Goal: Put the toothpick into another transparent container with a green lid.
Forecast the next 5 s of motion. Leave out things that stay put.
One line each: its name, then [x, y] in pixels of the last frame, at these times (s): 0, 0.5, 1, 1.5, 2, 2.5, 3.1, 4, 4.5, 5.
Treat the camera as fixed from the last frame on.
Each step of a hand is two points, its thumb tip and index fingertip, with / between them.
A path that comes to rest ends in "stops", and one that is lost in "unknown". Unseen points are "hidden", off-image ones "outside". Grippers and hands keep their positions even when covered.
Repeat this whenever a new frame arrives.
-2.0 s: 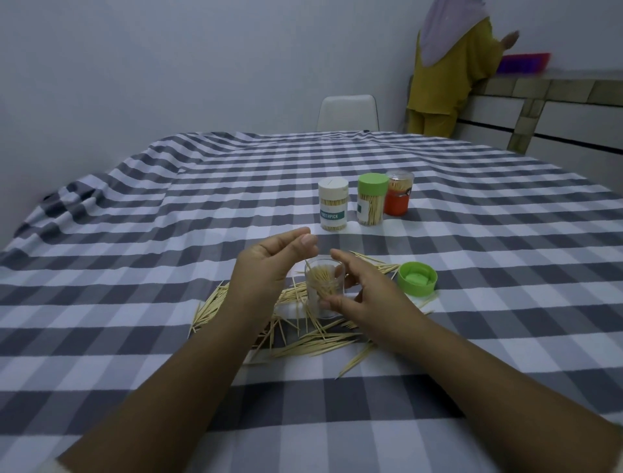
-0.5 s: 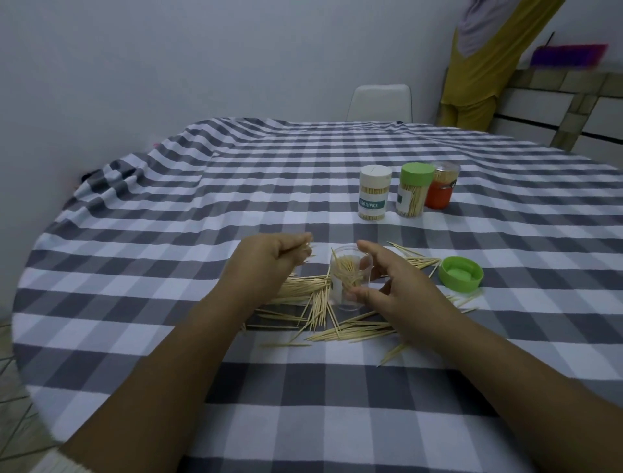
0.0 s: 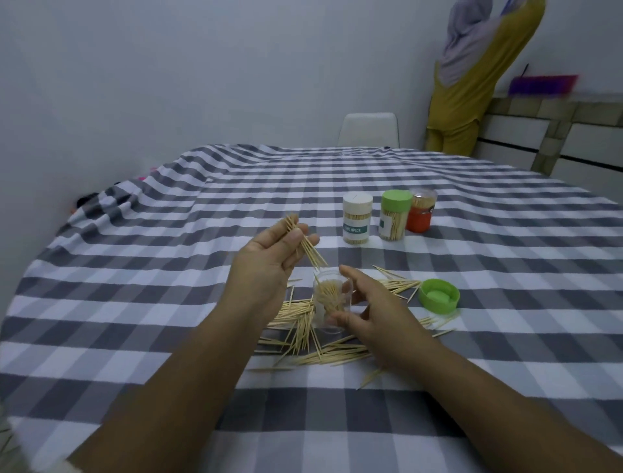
open transparent toothpick container: [332, 301] [332, 302] [339, 301] [339, 301] [339, 302] [340, 301] [338, 302] [337, 303] [345, 300] [345, 302]
small bunch of toothpicks: hidden hidden [285, 304] [290, 307] [296, 303] [295, 260] [290, 240] hidden hidden hidden
small bunch of toothpicks: hidden hidden hidden hidden hidden [303, 332] [303, 332] [303, 332] [304, 324] [306, 308]
left hand: [297, 233]/[301, 219] [321, 259]/[326, 243] [308, 288]/[287, 265] [296, 316]/[300, 290] [281, 304]/[303, 285] [298, 260]/[307, 257] [288, 232]/[297, 226] [315, 245]/[332, 255] [316, 318]/[310, 293] [299, 314]/[311, 298]
right hand: [327, 310]/[334, 257] [326, 311]/[334, 256] [335, 312]/[339, 258] [335, 312]/[340, 258] [335, 312]/[340, 258] [334, 311]/[339, 257] [333, 312]/[339, 256] [332, 312]/[338, 258] [340, 312]/[344, 258] [342, 311]/[344, 258]

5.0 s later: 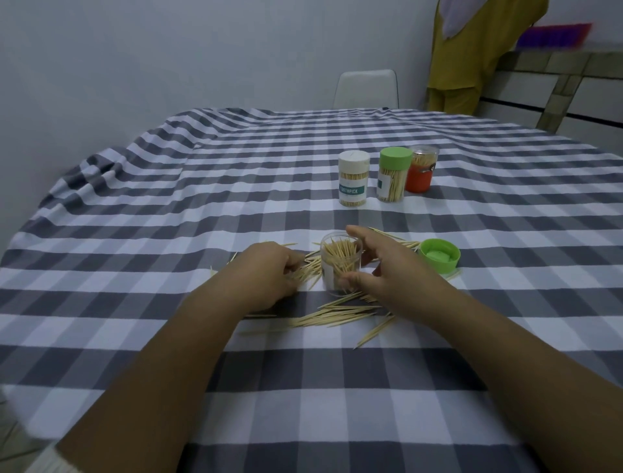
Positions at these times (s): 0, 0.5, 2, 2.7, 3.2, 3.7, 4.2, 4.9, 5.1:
open transparent toothpick container: [341, 263] [341, 263] [336, 266] [362, 265] [360, 266] [348, 268] stops
small bunch of toothpicks: [301, 271] [301, 250] [332, 249] hidden hidden hidden hidden hidden hidden
small bunch of toothpicks: hidden hidden hidden [330, 257] [324, 235] [304, 189] [345, 249] hidden hidden
left hand: [294, 277]/[306, 262] [293, 248]/[300, 236] [328, 219]/[333, 211] [324, 259]/[328, 236] [307, 246]/[314, 225] [309, 186]/[310, 170] [348, 218]/[355, 212] [349, 230]/[354, 216] [331, 212]/[339, 204]
right hand: [338, 273]/[340, 218] [338, 273]/[341, 218] [328, 279]/[335, 220] [359, 279]/[356, 226] [356, 274]/[356, 222] [342, 277]/[345, 221] stops

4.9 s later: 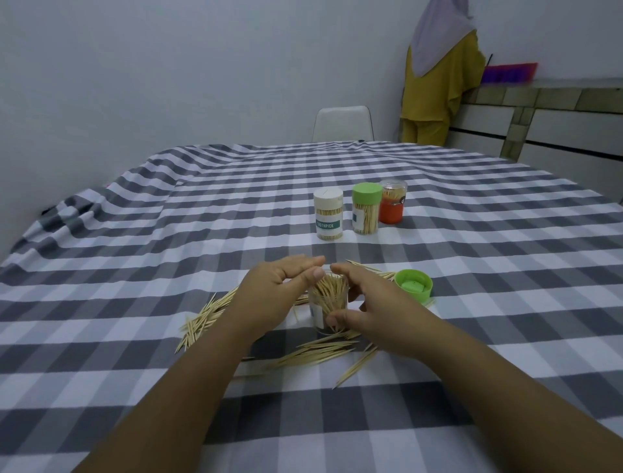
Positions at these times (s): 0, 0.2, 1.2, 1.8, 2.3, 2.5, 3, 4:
open transparent toothpick container: [329, 303] [326, 302] [292, 311] [305, 304] stops
small bunch of toothpicks: hidden hidden [249, 301] [266, 269] [254, 246] [258, 237] [273, 249] [290, 271]
left hand: [323, 267]/[328, 252] [304, 252]/[314, 241] [257, 315]/[251, 314] [258, 267]/[257, 281] [256, 237]/[269, 243] [256, 231]/[277, 235] [278, 244]/[294, 246] [295, 254]/[305, 255]
right hand: [323, 312]/[322, 257] [320, 312]/[320, 257] [286, 322]/[289, 263] [299, 313]/[304, 257] stops

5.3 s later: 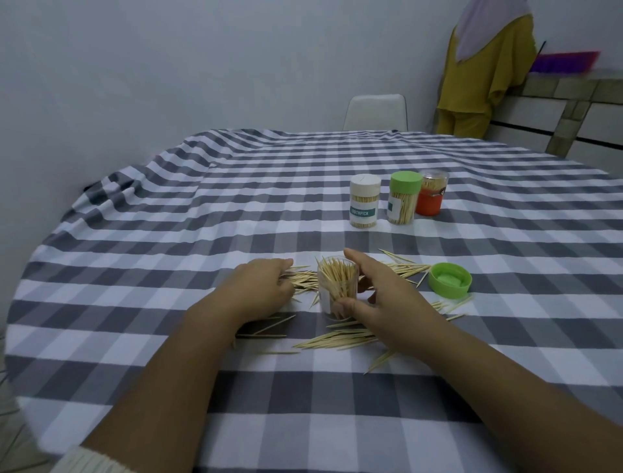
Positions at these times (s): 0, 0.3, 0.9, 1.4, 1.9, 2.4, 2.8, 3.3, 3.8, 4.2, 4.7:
open transparent toothpick container: [338, 289] [338, 289] [338, 289] [339, 289] [338, 289] [340, 289] [344, 304] [348, 306] [348, 304] [356, 288] [362, 286]
small bunch of toothpicks: [295, 279] [306, 278] [295, 237] [295, 222] [332, 268] hidden hidden hidden hidden hidden hidden
single wooden toothpick: hidden hidden hidden hidden [339, 461] [339, 461] [339, 461] [336, 454] [334, 375] hidden hidden
small bunch of toothpicks: hidden hidden hidden hidden [338, 343] [338, 343] [338, 343] [338, 343] [338, 343] [356, 337] [353, 328]
left hand: [287, 279]/[293, 255] [296, 276]/[311, 262] [293, 241]/[302, 244] [295, 211]/[302, 210] [325, 234]/[338, 231] [342, 253]/[345, 233] [337, 276]/[322, 285] outside/[327, 459] [337, 403]/[333, 399] [349, 337]/[345, 330] [351, 317]/[353, 311]
right hand: [333, 298]/[339, 239] [333, 297]/[340, 239] [333, 297]/[339, 240] [333, 297]/[339, 239] [333, 296]/[339, 239] [330, 297]/[333, 244] [341, 313]/[340, 258] [344, 318]/[348, 259] [343, 316]/[347, 259] [353, 297]/[356, 243] [361, 293]/[365, 241]

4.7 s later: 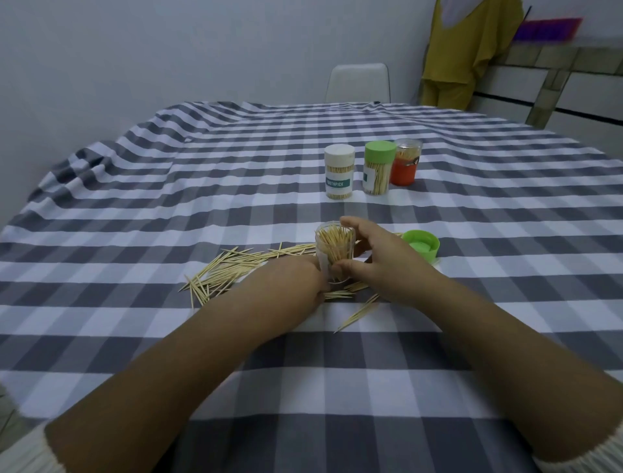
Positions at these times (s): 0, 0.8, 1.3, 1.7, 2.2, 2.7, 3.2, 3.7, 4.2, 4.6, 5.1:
open transparent toothpick container: [335, 254] [335, 252] [335, 254] [335, 254] [319, 259] [312, 260] [314, 259] [323, 255] stops
small bunch of toothpicks: [327, 294] [310, 249] [324, 190] [337, 235] hidden hidden hidden hidden hidden hidden hidden
small bunch of toothpicks: hidden hidden hidden hidden [236, 269] [240, 263] [253, 235] [268, 204] [301, 169] [317, 216] [324, 232]
left hand: [325, 283]/[328, 278] [307, 246]/[320, 234] [327, 188]/[335, 181] [338, 215]/[346, 211] [251, 251]/[258, 237] [233, 273]/[249, 255] [243, 266]/[244, 254] [272, 197]/[278, 186] [304, 166]/[310, 154] [321, 214]/[327, 208] [323, 214]/[326, 212]
right hand: [333, 260]/[337, 210] [333, 260]/[335, 210] [331, 261]/[334, 210] [329, 262]/[330, 212] [316, 267]/[319, 214] [309, 268]/[313, 215] [311, 269]/[316, 215] [318, 265]/[325, 211] [320, 263]/[326, 210] [321, 265]/[323, 212] [318, 266]/[316, 215]

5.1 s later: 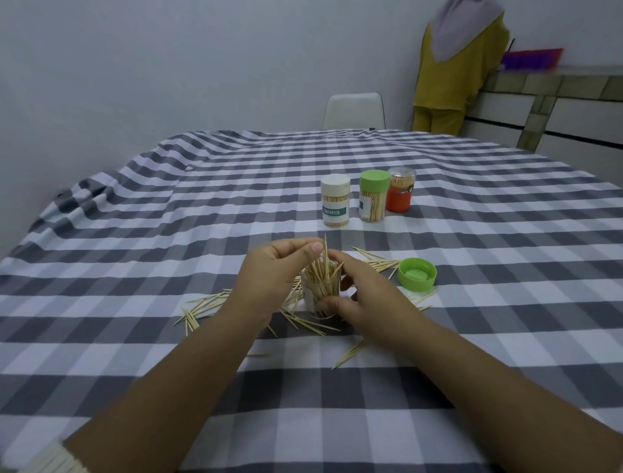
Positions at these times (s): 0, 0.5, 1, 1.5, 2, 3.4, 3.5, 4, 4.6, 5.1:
open transparent toothpick container: [321, 289] [320, 289] [321, 289] [307, 291] [306, 291] [308, 290] [308, 290] [311, 291] [325, 285] [326, 286]
small bunch of toothpicks: hidden hidden [214, 305] [214, 305] [231, 302] [263, 293] [267, 288] [266, 246] [306, 225] [326, 267]
left hand: [319, 245]/[322, 243] [319, 225]/[335, 222] [331, 256]/[341, 255] [202, 294]/[229, 270] [226, 301]/[239, 290] [260, 295]/[277, 281] [256, 290]/[274, 278] [263, 255]/[275, 252] [307, 220]/[319, 218] [325, 245]/[336, 244]
right hand: [315, 297]/[312, 246] [313, 299]/[315, 244] [315, 298]/[310, 254] [304, 297]/[307, 245] [303, 301]/[307, 246] [305, 300]/[309, 246] [305, 300]/[309, 246] [309, 298]/[313, 244] [322, 293]/[325, 240] [319, 294]/[316, 248]

